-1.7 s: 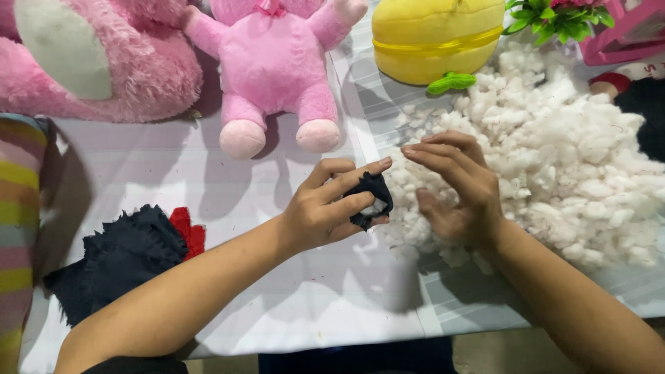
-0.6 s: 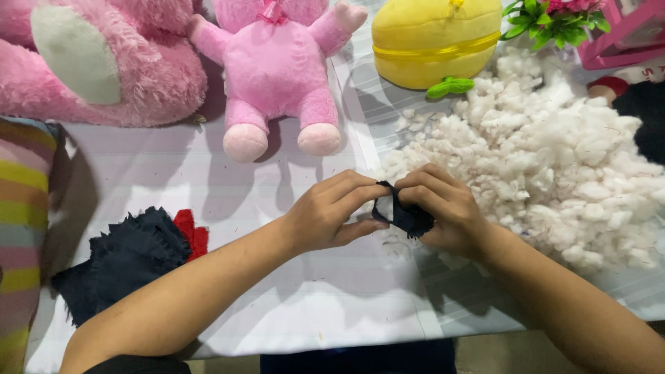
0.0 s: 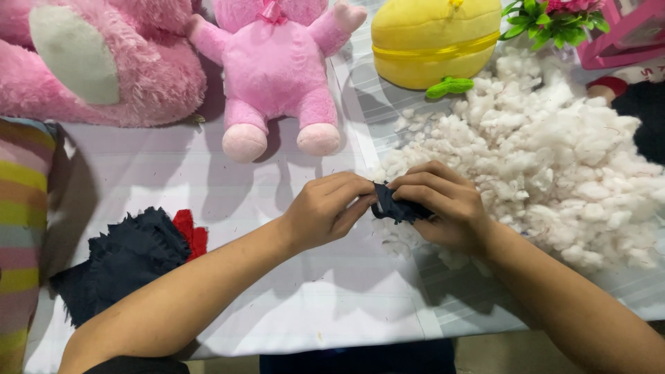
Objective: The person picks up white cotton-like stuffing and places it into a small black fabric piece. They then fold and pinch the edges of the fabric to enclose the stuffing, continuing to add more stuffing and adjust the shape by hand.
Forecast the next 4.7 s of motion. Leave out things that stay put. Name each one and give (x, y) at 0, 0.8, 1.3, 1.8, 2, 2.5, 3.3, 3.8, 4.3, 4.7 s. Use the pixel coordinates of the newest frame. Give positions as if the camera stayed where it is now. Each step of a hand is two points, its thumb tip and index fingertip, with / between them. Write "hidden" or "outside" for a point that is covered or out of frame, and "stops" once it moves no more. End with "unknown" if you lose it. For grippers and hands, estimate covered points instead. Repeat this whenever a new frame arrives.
small black fabric pouch: (398, 206) (423, 183) (401, 204) (401, 211) (399, 208) (432, 174) (409, 197) (449, 166) (411, 196) (400, 206)
left hand: (375, 197)/(383, 193) (367, 196)/(377, 195) (377, 207)/(381, 195) (378, 211)/(381, 201) (371, 207)/(381, 207) (367, 204)/(364, 209) (375, 202)/(384, 203) (379, 202)/(386, 196) (388, 228)/(388, 194) (390, 222)/(379, 201)
right hand: (400, 191)/(393, 199) (411, 184)/(425, 174) (389, 202)/(390, 194) (390, 206)/(386, 196) (389, 206)/(390, 196) (429, 175)/(435, 157) (392, 196)/(394, 181) (432, 158)/(448, 148) (397, 192)/(400, 179) (389, 205)/(387, 189)

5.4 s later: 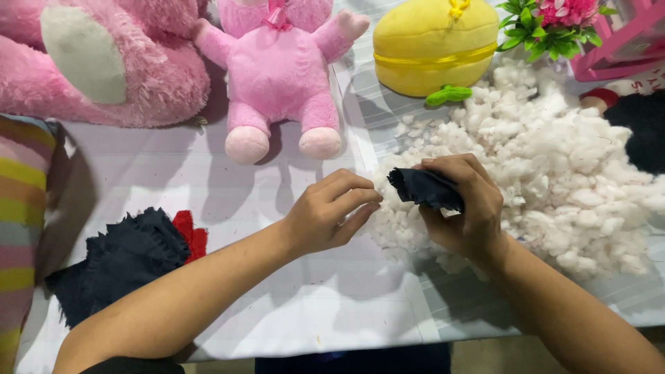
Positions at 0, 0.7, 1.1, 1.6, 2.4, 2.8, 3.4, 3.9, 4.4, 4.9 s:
small black fabric pouch: (425, 189) (398, 205) (396, 209) (397, 208) (428, 177) (418, 183) (412, 186) (403, 197) (397, 205) (394, 193)
left hand: (377, 203)/(382, 199) (382, 212)/(388, 204) (379, 210)/(384, 209) (379, 212)/(385, 208) (381, 208)/(390, 210) (380, 212)/(395, 212) (379, 216)/(388, 222) (383, 210)/(389, 203) (375, 203)/(382, 200) (372, 198)/(379, 200)
right hand: (426, 184)/(424, 164) (389, 205)/(388, 190) (391, 207)/(382, 193) (394, 204)/(382, 192) (423, 175)/(428, 163) (412, 180)/(417, 171) (410, 183)/(410, 174) (396, 195)/(391, 184) (393, 206)/(384, 186) (393, 196)/(391, 177)

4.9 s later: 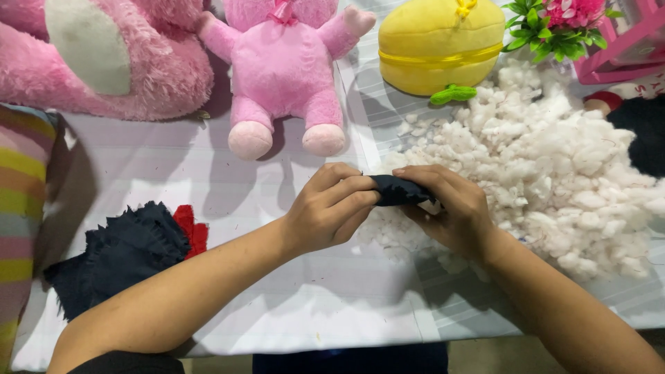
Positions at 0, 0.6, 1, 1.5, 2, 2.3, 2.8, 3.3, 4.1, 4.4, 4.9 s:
small black fabric pouch: (399, 191) (399, 202) (398, 200) (398, 203) (394, 202) (399, 198) (402, 193) (425, 184) (416, 189) (408, 199) (403, 196)
left hand: (377, 196)/(383, 198) (383, 208)/(381, 212) (386, 208)/(383, 202) (387, 211)/(387, 203) (385, 210)/(374, 207) (379, 203)/(381, 202) (380, 208)/(383, 204) (379, 205)/(386, 202) (382, 207)/(389, 195) (380, 205)/(389, 190) (382, 202)/(380, 201)
right hand: (397, 195)/(396, 175) (393, 202)/(393, 183) (393, 206)/(403, 201) (395, 207)/(404, 206) (394, 203)/(394, 192) (397, 200)/(398, 187) (403, 191)/(401, 179) (430, 181)/(444, 178) (418, 186)/(411, 172) (403, 197)/(400, 184) (399, 199)/(401, 184)

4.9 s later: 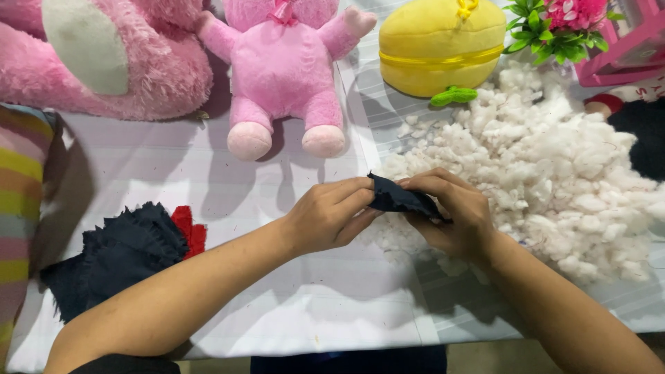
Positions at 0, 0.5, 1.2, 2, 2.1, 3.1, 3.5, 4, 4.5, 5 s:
left hand: (382, 205)/(380, 203) (380, 212)/(373, 210) (381, 217)/(379, 212) (380, 219)/(375, 218) (384, 223)/(374, 217) (377, 214)/(385, 208) (379, 219)/(385, 215) (379, 218)/(385, 214) (383, 222)/(378, 218) (375, 216)/(391, 204)

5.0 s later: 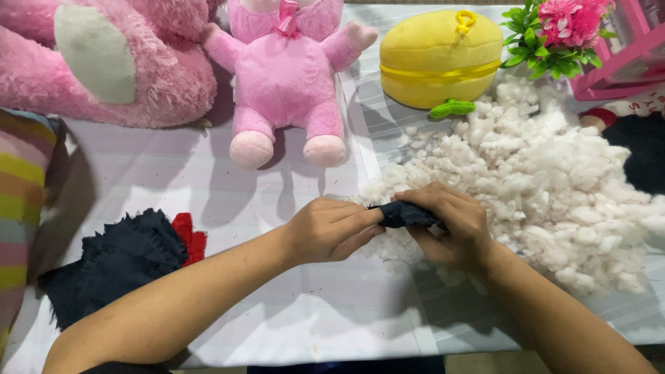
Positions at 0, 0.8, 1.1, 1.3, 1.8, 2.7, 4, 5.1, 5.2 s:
small black fabric pouch: (406, 215) (403, 216) (406, 216) (402, 216) (404, 214) (436, 183) (405, 214) stops
left hand: (376, 226)/(392, 214) (377, 225)/(386, 221) (374, 224)/(390, 216) (375, 226)/(388, 219) (379, 229)/(376, 230) (388, 225)/(388, 220) (380, 214)/(381, 214) (381, 216)/(376, 219) (382, 217)/(374, 221)
right hand: (402, 210)/(395, 197) (400, 215)/(395, 200) (399, 212)/(395, 198) (399, 214)/(393, 199) (399, 211)/(392, 196) (439, 182)/(453, 170) (395, 212)/(396, 191) (399, 210)/(401, 189) (400, 209)/(401, 188)

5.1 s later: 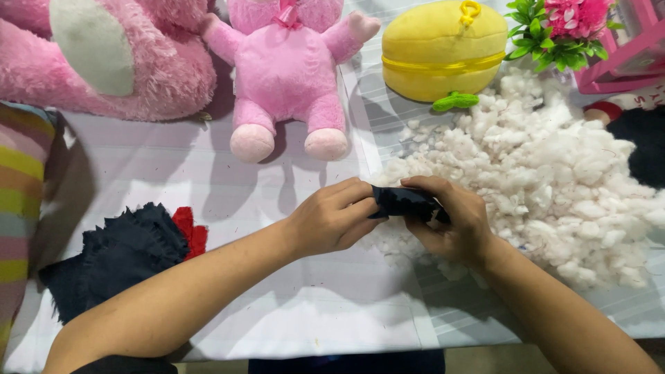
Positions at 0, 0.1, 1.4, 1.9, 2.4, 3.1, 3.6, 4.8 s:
small black fabric pouch: (408, 204) (408, 204) (416, 194) (409, 204) (404, 202) (404, 203) (398, 206) (393, 200)
right hand: (402, 204)/(404, 184) (402, 204)/(404, 183) (419, 189)/(417, 176) (403, 203)/(400, 186) (400, 203)/(398, 187) (395, 205)/(408, 194) (397, 208)/(397, 193) (395, 213)/(401, 193)

